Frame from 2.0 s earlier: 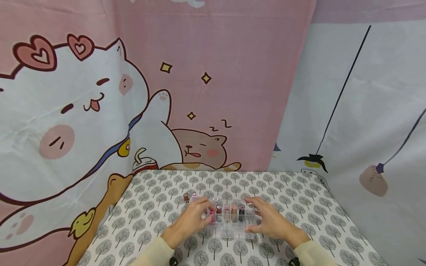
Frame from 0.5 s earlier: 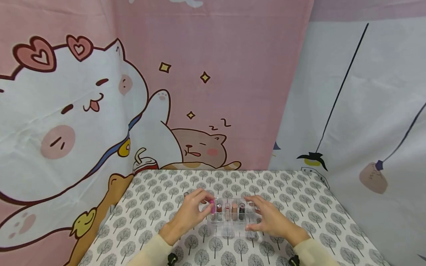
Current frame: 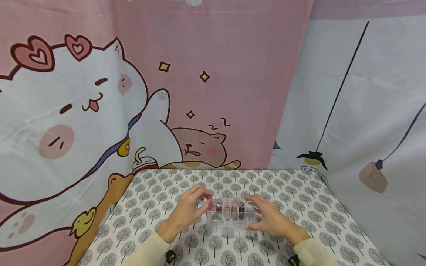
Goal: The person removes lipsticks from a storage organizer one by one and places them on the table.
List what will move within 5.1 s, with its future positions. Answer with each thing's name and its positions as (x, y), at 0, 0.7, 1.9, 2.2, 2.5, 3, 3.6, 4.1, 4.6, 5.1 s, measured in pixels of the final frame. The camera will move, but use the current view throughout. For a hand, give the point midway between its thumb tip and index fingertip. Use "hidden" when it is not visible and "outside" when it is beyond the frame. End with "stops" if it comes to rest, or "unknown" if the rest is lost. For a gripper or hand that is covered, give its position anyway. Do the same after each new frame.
bright pink lipstick: (210, 203) (203, 203) (191, 200) (189, 201) (188, 201) (185, 202) (182, 201) stops
left hand: (216, 199) (209, 197) (197, 197) (194, 197) (193, 197) (189, 198) (185, 197) stops

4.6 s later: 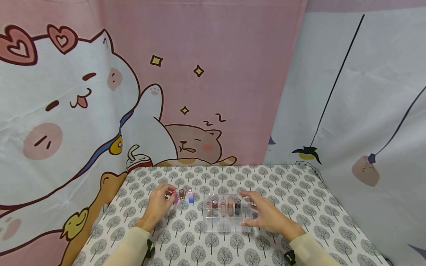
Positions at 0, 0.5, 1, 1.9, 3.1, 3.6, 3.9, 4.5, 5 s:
left hand: (180, 193) (180, 192) (180, 192) (187, 190) (209, 200) (214, 203) stops

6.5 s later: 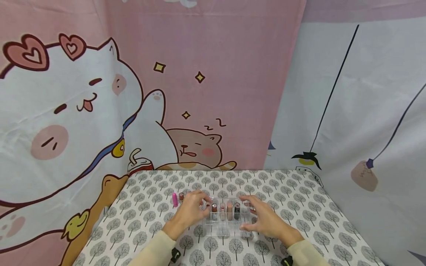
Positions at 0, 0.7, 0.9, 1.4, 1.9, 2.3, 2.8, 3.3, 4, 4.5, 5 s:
rose-beige lipstick: (208, 208) (208, 206) (208, 206) (208, 204) (208, 202) (207, 201) (205, 199) (202, 196) (189, 194) (182, 196) (176, 198)
left hand: (214, 207) (214, 204) (213, 203) (214, 200) (213, 197) (211, 196) (209, 194) (206, 191) (193, 190) (186, 191) (180, 194)

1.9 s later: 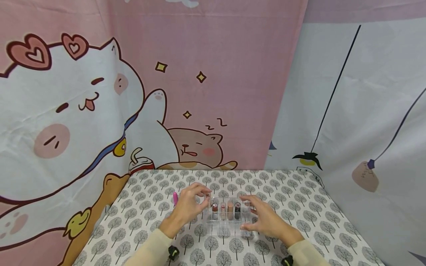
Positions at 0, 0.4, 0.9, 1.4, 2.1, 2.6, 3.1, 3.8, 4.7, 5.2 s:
rose-beige lipstick: (208, 202) (207, 201) (206, 198) (202, 196) (189, 193) (183, 195) (177, 197) (171, 199) stops
left hand: (214, 197) (212, 196) (210, 194) (207, 190) (194, 189) (187, 190) (181, 193) (175, 194) stops

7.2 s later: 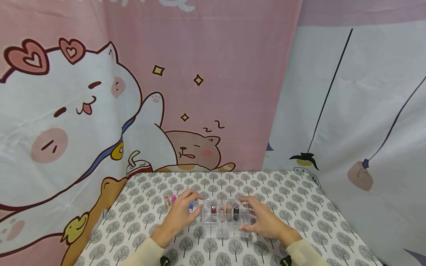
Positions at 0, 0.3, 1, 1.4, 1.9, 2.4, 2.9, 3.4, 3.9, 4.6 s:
dark red lipstick: (214, 211) (214, 211) (214, 211) (214, 210) (214, 210) (214, 210) (214, 208) (215, 205) (216, 202) (214, 199)
left hand: (208, 203) (213, 205) (220, 209) (219, 210) (220, 210) (220, 210) (221, 209) (221, 206) (221, 203) (219, 199)

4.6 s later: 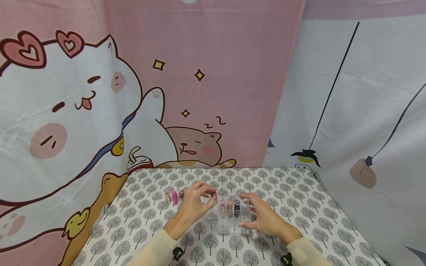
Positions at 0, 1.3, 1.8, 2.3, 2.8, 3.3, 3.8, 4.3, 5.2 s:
dark red lipstick: (215, 196) (196, 197) (191, 199) (188, 201) (188, 202) (188, 202) (189, 202) (188, 203) hidden
left hand: (220, 196) (201, 195) (196, 197) (195, 201) (194, 203) (195, 203) (195, 202) (195, 200) (207, 197)

